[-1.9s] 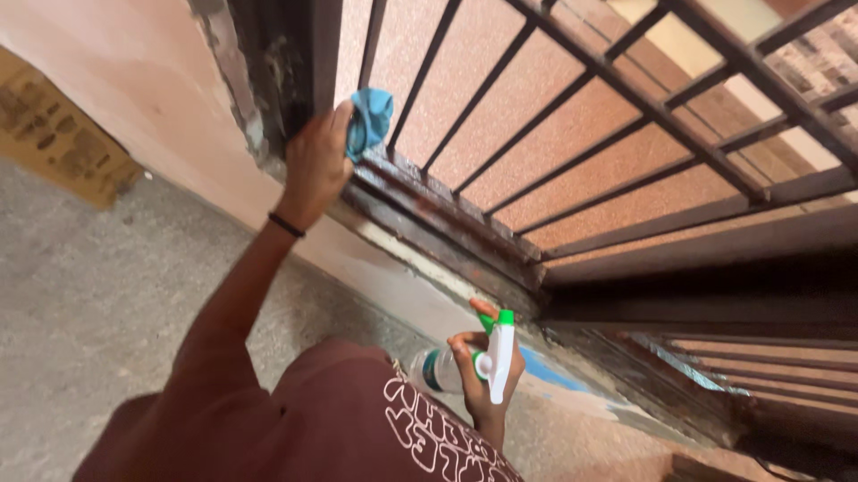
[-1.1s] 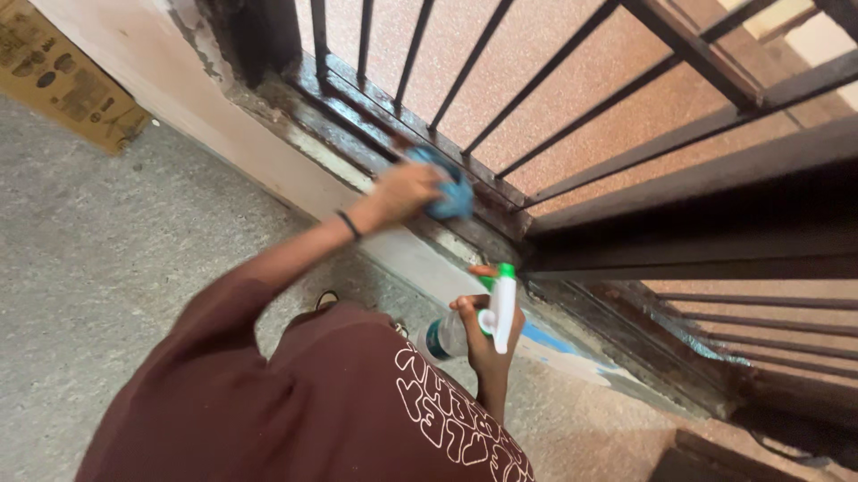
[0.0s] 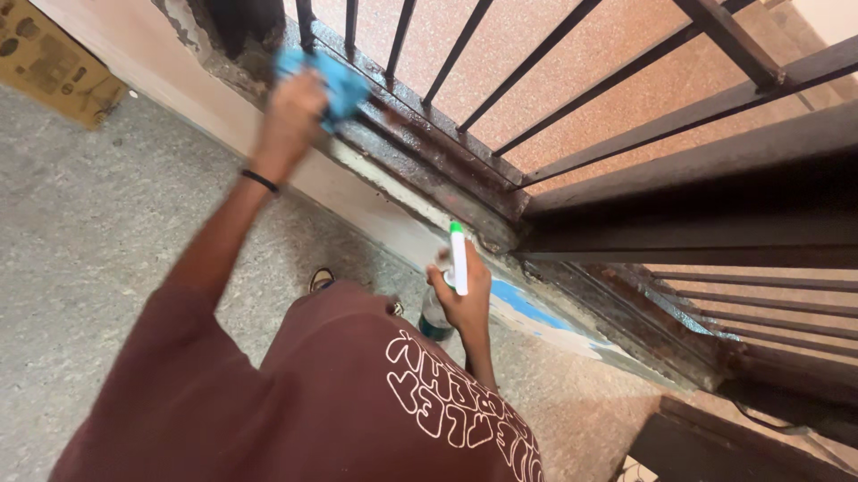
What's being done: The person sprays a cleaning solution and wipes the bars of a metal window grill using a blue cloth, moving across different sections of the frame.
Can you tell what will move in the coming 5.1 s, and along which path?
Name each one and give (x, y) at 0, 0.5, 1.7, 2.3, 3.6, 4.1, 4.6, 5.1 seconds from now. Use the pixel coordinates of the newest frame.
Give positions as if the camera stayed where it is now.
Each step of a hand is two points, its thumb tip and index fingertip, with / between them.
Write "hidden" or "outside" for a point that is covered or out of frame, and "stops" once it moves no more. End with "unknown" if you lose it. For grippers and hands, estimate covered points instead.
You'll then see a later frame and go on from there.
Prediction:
blue cloth: (323, 87) (419, 153) (457, 188) (437, 161) (446, 156) (376, 116) (377, 112) (457, 192)
clear spray bottle with white and green nozzle: (444, 292) (464, 304) (476, 300) (481, 303) (482, 300) (475, 300) (445, 269) (449, 272)
left hand: (329, 109)/(330, 102) (440, 191)/(447, 174) (458, 204)/(467, 202) (450, 189)/(454, 185) (446, 157)/(458, 111) (378, 164)/(386, 125) (378, 114)/(384, 113) (461, 206)/(479, 200)
right hand: (432, 268)/(444, 258) (454, 272)/(472, 253) (471, 270)/(495, 248) (478, 273)/(503, 252) (478, 268)/(502, 246) (471, 267)/(495, 245) (436, 239)/(460, 213) (444, 244)/(469, 220)

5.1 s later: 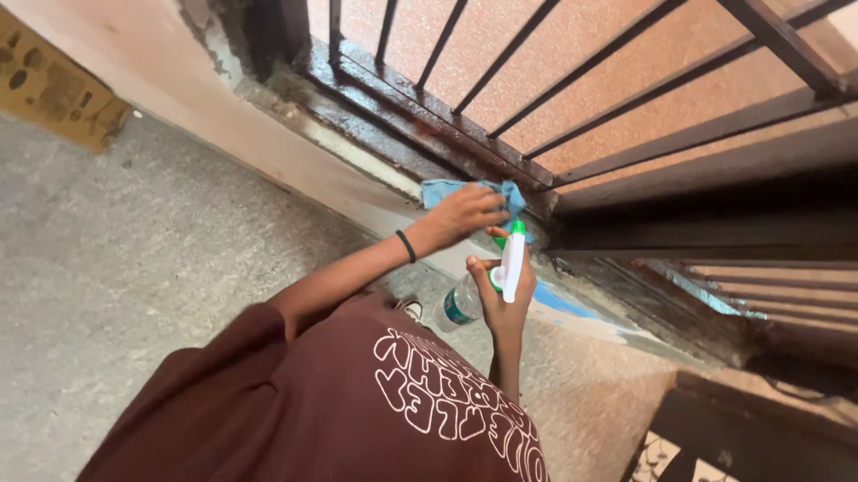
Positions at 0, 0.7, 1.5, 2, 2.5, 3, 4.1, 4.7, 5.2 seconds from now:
blue cloth: (477, 201) (435, 158) (548, 230) (602, 255) (580, 245) (650, 268) (588, 230) (617, 246) (679, 292)
clear spray bottle with white and green nozzle: (480, 288) (492, 310) (619, 412) (625, 397) (614, 390) (622, 400) (613, 398) (593, 393) (606, 406)
left hand: (482, 215)/(501, 207) (428, 174)/(443, 162) (561, 259)/(573, 252) (584, 274)/(606, 271) (581, 268)/(602, 257) (657, 299)/(675, 288) (597, 247)/(627, 235) (633, 271)/(655, 264) (695, 326)/(713, 324)
right hand: (472, 260)/(495, 233) (481, 284)/(504, 256) (604, 383)/(626, 360) (615, 373)/(639, 357) (605, 363)/(629, 346) (618, 373)/(641, 360) (617, 375)/(634, 358) (632, 373)/(630, 370) (632, 382)/(637, 377)

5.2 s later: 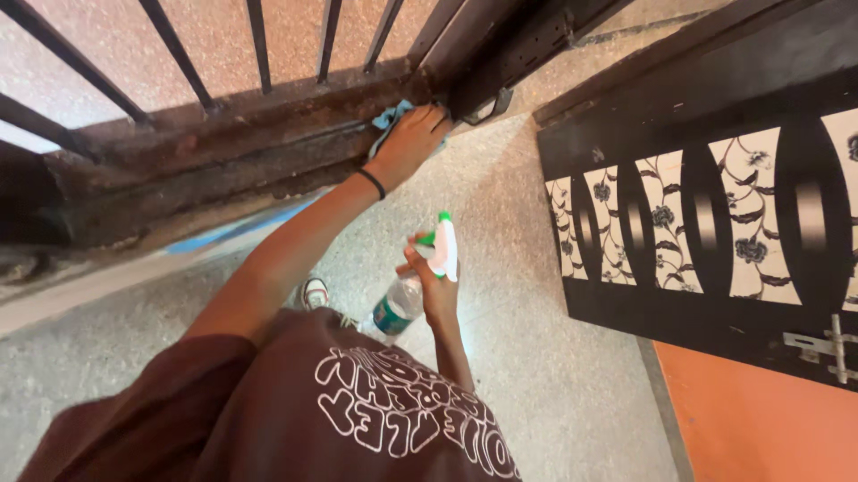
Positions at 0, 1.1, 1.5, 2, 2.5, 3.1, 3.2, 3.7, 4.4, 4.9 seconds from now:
blue cloth: (397, 125) (397, 143) (172, 233) (213, 222) outside outside outside outside outside outside
clear spray bottle with white and green nozzle: (409, 292) (411, 292) (393, 290) (354, 298) (241, 304) (180, 325) (169, 326) (172, 317) (189, 310) (199, 310)
left hand: (435, 143)/(447, 128) (424, 163)/(439, 145) (208, 246)/(221, 217) (248, 229)/(250, 211) (2, 361)/outside outside (25, 268)/outside outside outside outside
right hand: (410, 252)/(419, 239) (416, 249)/(429, 229) (394, 243)/(405, 222) (344, 256)/(364, 216) (205, 292)/(211, 257) (129, 319)/(149, 296) (121, 318)/(140, 294) (128, 302)/(138, 259) (143, 296)/(153, 248) (153, 291)/(159, 246)

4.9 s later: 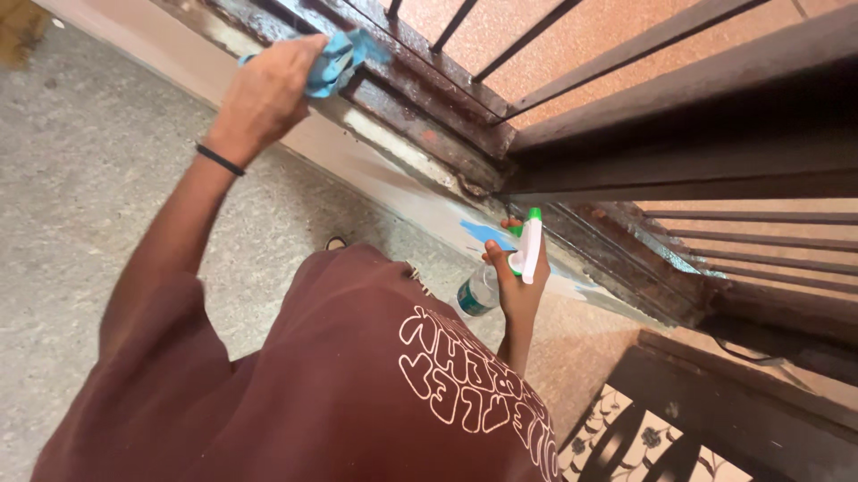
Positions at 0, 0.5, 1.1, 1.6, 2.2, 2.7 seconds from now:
blue cloth: (332, 63) (331, 38) (368, 55) outside outside (310, 33)
left hand: (303, 82)/(316, 37) (301, 7)/outside (379, 80)/(386, 55) (251, 9)/outside (302, 12)/outside (302, 58)/(316, 44)
right hand: (491, 242)/(514, 220) (492, 242)/(515, 222) (486, 242)/(508, 221) (473, 247)/(492, 225) (474, 239)/(495, 213) (478, 237)/(498, 210)

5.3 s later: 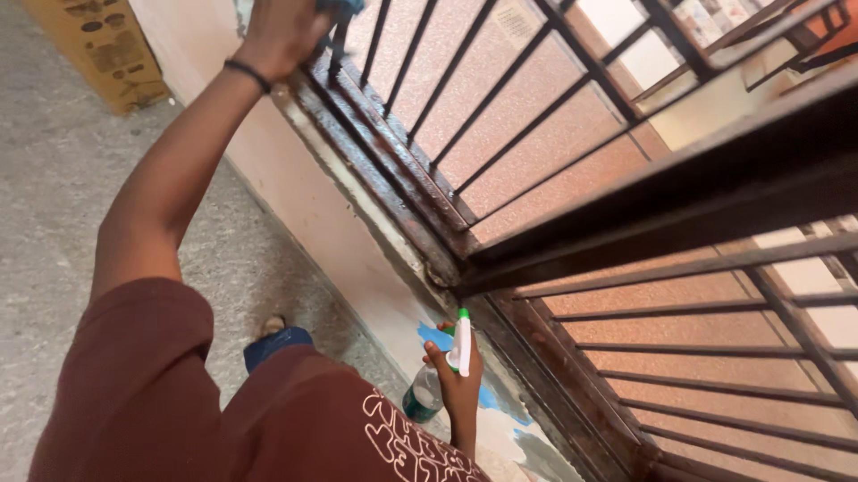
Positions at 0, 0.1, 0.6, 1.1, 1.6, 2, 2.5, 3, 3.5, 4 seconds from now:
blue cloth: hidden hidden (329, 166) (298, 159) (480, 39) (419, 103) (504, 94) (453, 128) (458, 179) (569, 153)
clear spray bottle with white and green nozzle: (437, 378) (435, 374) (405, 321) (415, 222) (436, 278) (489, 355) (495, 417) (514, 454) (519, 452) (507, 447)
right hand: (429, 344)/(444, 325) (429, 337)/(444, 318) (390, 287)/(418, 256) (413, 176)/(431, 162) (430, 245)/(451, 217) (494, 334)/(523, 300) (541, 398)/(556, 372) (569, 438)/(575, 406) (549, 433)/(573, 411) (536, 427)/(558, 405)

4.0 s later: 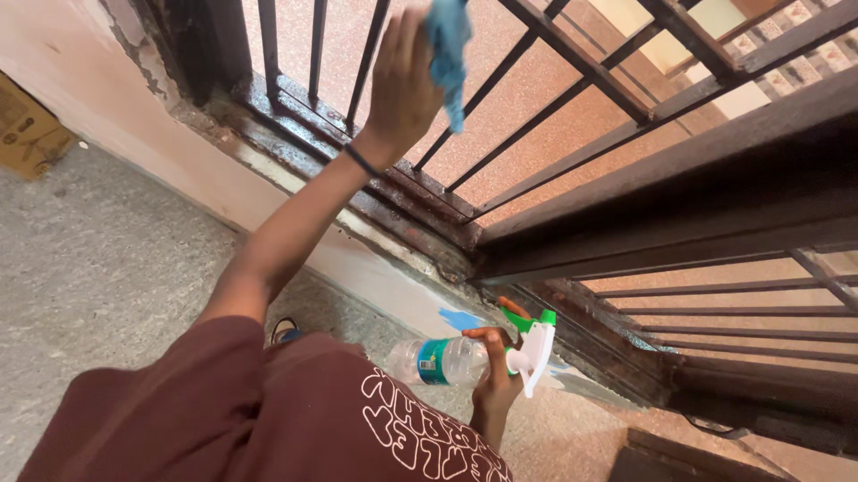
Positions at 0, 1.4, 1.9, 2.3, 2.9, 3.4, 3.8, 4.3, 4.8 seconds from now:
blue cloth: (446, 51) (412, 212) (352, 156) (414, 183) (362, 163) (420, 206) (341, 188) (400, 234) (313, 141)
clear spray bottle with white and green nozzle: (469, 357) (464, 352) (465, 346) (466, 343) (469, 338) (461, 334) (463, 338) (433, 335) (461, 338)
left hand: (468, 63)/(441, 25) (427, 228)/(430, 205) (364, 156)/(361, 141) (423, 194)/(433, 174) (364, 158)/(364, 153) (416, 220)/(431, 206) (325, 191)/(329, 184) (379, 237)/(397, 228) (317, 152)/(322, 136)
right hand: (490, 331)/(509, 306) (485, 326)/(510, 304) (483, 320)/(506, 295) (485, 319)/(513, 296) (481, 313)/(505, 288) (472, 308)/(493, 281) (468, 312)/(493, 286) (434, 312)/(462, 283) (453, 318)/(481, 293)

